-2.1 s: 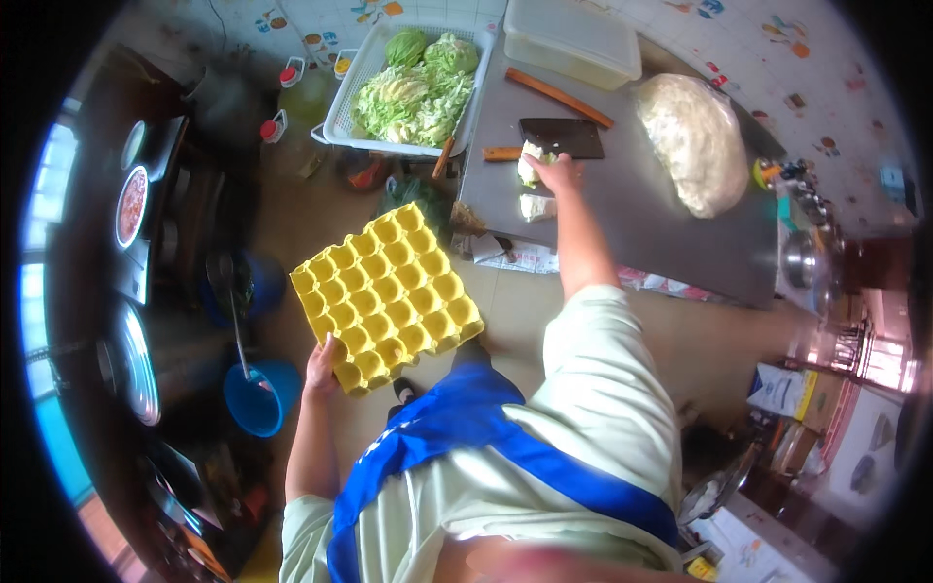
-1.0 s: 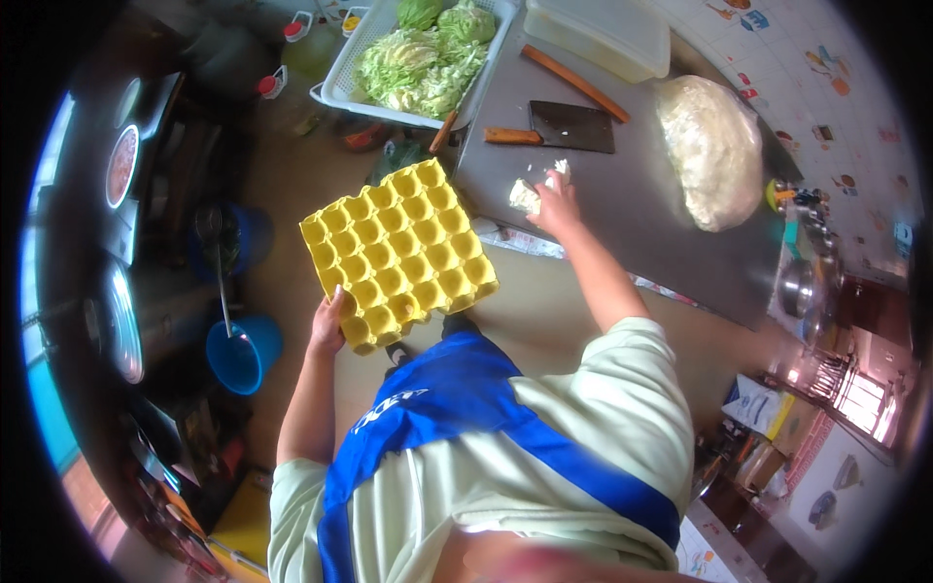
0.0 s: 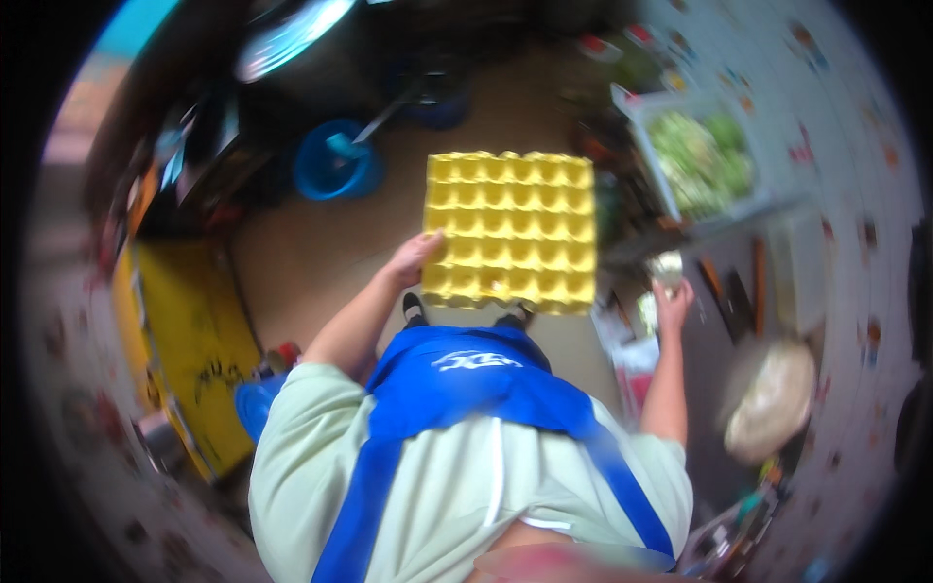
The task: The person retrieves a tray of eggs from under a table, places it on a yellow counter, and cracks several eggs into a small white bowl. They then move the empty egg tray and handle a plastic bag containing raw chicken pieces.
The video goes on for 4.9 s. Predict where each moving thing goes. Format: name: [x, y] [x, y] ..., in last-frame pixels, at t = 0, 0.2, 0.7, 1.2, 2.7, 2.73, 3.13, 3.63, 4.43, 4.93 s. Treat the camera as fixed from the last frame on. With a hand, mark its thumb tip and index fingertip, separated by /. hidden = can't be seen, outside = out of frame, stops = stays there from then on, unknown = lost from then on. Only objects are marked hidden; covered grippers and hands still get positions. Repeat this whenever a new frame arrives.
yellow egg tray: [510, 230] [499, 234] [459, 205] [460, 249] [865, 324] [854, 322] [849, 331] [833, 383] [860, 446] [854, 446]
pale cabbage core piece: [649, 310] [631, 312] [602, 163] [487, 26] hidden hidden hidden hidden hidden hidden
pale cabbage core piece: [666, 270] [635, 269] [594, 128] outside hidden hidden hidden hidden hidden hidden
left hand: [439, 231]/[451, 233] [433, 241]/[447, 242] [439, 265]/[439, 256] [491, 316]/[483, 295] [854, 394]/[842, 363] [853, 393]/[839, 361] [842, 407]/[829, 381] [808, 474]/[790, 441] [840, 502]/[832, 486] [854, 484]/[837, 478]
right hand: [649, 288]/[669, 282] [623, 287]/[642, 276] [587, 150]/[585, 135] [460, 11]/outside [782, 396]/[775, 400] [781, 404]/[775, 407] [824, 389]/[822, 390] [895, 312]/[893, 316] unknown

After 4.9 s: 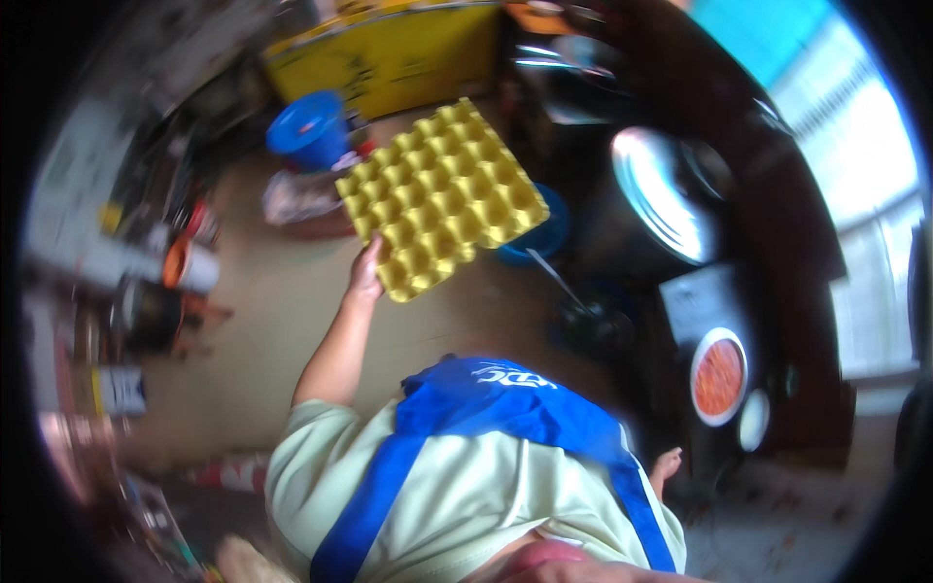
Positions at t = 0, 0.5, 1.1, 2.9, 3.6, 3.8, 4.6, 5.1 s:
yellow egg tray: [440, 197] [452, 341] [399, 396] [367, 298] [478, 241] [532, 223] [624, 213] [617, 194]
left hand: [376, 233]/[392, 227] [463, 412]/[462, 391] [398, 453]/[400, 441] [326, 305]/[340, 299] [418, 199]/[426, 204] [462, 177]/[462, 187] [486, 247]/[482, 256] [485, 213]/[484, 222]
right hand: [678, 444]/[671, 452] [732, 308]/[730, 298] [512, 190]/[516, 195] [505, 217]/[506, 219] [515, 181]/[514, 191] [565, 163]/[564, 171] [610, 207]/[611, 214] [594, 190]/[594, 199]

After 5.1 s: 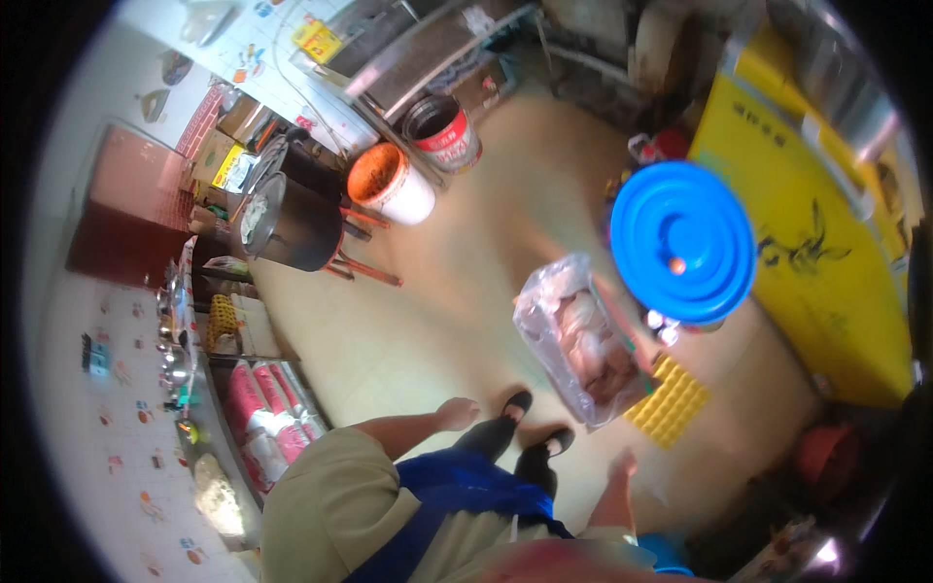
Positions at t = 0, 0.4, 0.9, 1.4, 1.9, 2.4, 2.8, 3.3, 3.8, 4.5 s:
plastic bag of raw chicken: [580, 340] [580, 340] [580, 340] [580, 340] [585, 326] [591, 327] [588, 307] [586, 303] [597, 296] [611, 277]
cardboard box with green tape: [593, 344] [593, 344] [593, 344] [593, 344] [593, 344] [593, 344] [593, 344] [593, 344] [604, 306] [612, 259]
left hand: [482, 414]/[476, 413] [524, 369]/[531, 344] [458, 321]/[454, 293] [528, 284]/[519, 260] [551, 294]/[554, 294] [594, 269]/[591, 270] [566, 258]/[569, 239] [535, 258]/[532, 258] [562, 270]/[563, 276] [592, 287]/[590, 284]
right hand: [628, 442]/[620, 442] [523, 359]/[521, 351] [563, 373]/[558, 382] [600, 388]/[624, 399] [597, 370]/[603, 368] [618, 371]/[620, 374] [659, 355]/[659, 354] [653, 354]/[643, 353] [658, 329]/[649, 330] [629, 274]/[618, 275]

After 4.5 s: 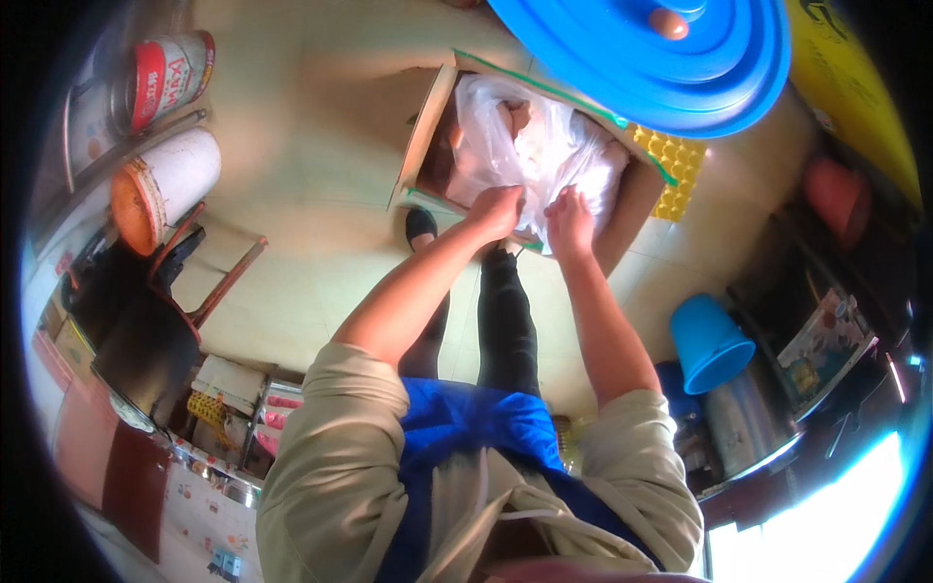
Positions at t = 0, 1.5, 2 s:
plastic bag of raw chicken: [532, 156] [522, 172] [521, 236]
cardboard box with green tape: [534, 163] [516, 178] [529, 216]
left hand: [519, 206]/[513, 195] [465, 234]/[462, 233] [437, 255]/[447, 235]
right hand: [573, 181]/[559, 193] [588, 179]/[575, 181] [604, 248]/[590, 250]

